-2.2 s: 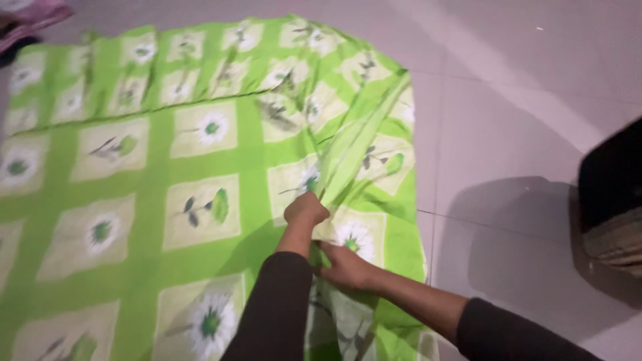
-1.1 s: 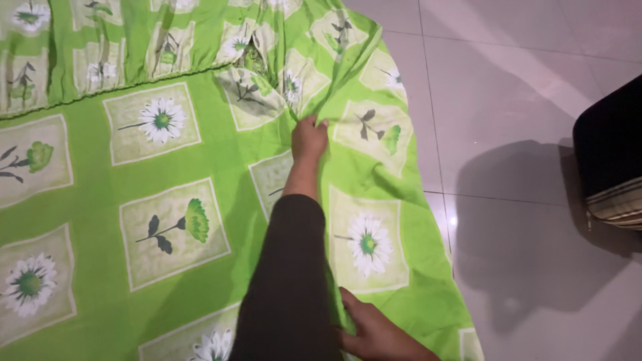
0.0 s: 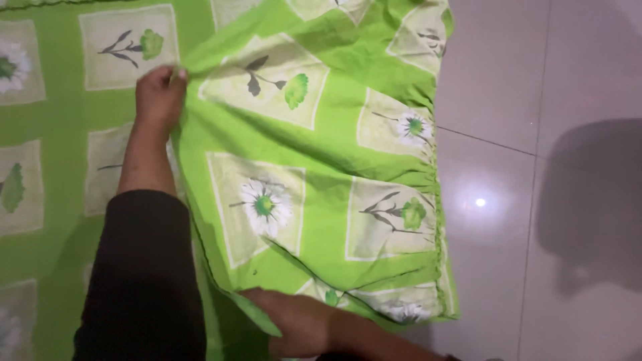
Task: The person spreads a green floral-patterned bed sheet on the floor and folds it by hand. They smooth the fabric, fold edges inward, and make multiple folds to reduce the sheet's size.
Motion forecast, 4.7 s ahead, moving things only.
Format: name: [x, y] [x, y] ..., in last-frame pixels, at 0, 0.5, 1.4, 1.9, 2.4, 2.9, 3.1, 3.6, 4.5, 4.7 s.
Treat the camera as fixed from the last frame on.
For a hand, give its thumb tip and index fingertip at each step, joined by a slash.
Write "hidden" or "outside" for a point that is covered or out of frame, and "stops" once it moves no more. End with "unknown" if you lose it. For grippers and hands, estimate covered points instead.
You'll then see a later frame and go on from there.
green floral bed sheet: [236, 130] [205, 101] [228, 116] [212, 118] [208, 133] [200, 129] [198, 125] [205, 100] [204, 87] [204, 94]
left hand: [184, 71]/[185, 75] [156, 113]/[134, 94] [173, 300]/[148, 295] [174, 324]/[161, 315] [172, 311]/[157, 305] [134, 320]/[120, 318] [131, 321]/[115, 320] [147, 271]/[129, 279] [141, 250]/[122, 249] [145, 255]/[117, 250]
right hand: [274, 349]/[245, 292] outside/[164, 336] [216, 282]/[210, 266] [201, 327]/[193, 316] [357, 321]/[353, 303] [385, 313]/[373, 302] [392, 319]/[378, 311] [320, 254]/[321, 247] [295, 201]/[295, 196] [283, 180]/[281, 172]

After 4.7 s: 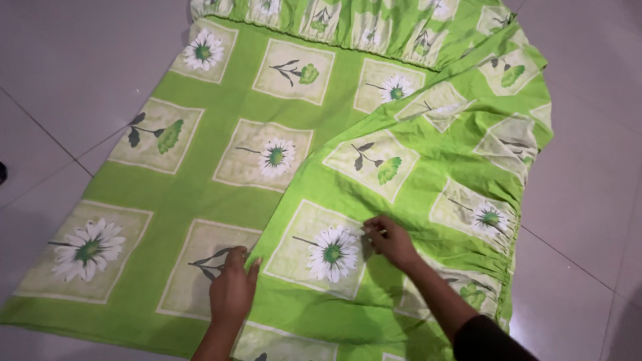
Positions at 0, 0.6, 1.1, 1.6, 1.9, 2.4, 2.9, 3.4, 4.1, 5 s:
green floral bed sheet: [321, 160] [321, 159] [318, 144] [313, 151] stops
left hand: [258, 260]/[241, 250] [300, 260]/[291, 230] [292, 252]/[282, 230] [373, 186]/[352, 173] [437, 202]/[416, 188] outside outside outside outside outside
right hand: [368, 234]/[367, 229] [384, 245]/[409, 226] [394, 232]/[411, 206] [469, 145]/[447, 143] [604, 118]/[534, 127] unknown

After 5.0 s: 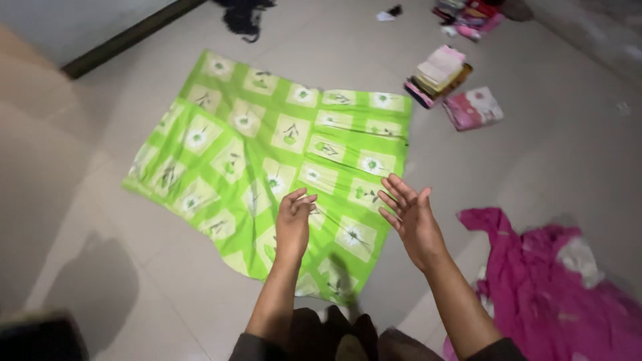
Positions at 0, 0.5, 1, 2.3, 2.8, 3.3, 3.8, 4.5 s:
green floral bed sheet: [276, 165] [276, 165] [276, 165] [294, 197] [295, 201] [301, 209] [298, 206] [307, 213]
left hand: [307, 205]/[305, 193] [296, 256]/[292, 245] [311, 247]/[299, 245] [324, 272]/[312, 277] [322, 287]/[316, 285] [328, 279]/[320, 283] [313, 292]/[309, 294] [319, 274]/[306, 286]
right hand: [428, 191]/[393, 180] [394, 174]/[363, 175] [353, 130]/[330, 150] [296, 250]/[297, 250] [293, 250]/[296, 246] [291, 251]/[288, 250] [292, 260]/[291, 262] [278, 260]/[277, 262]

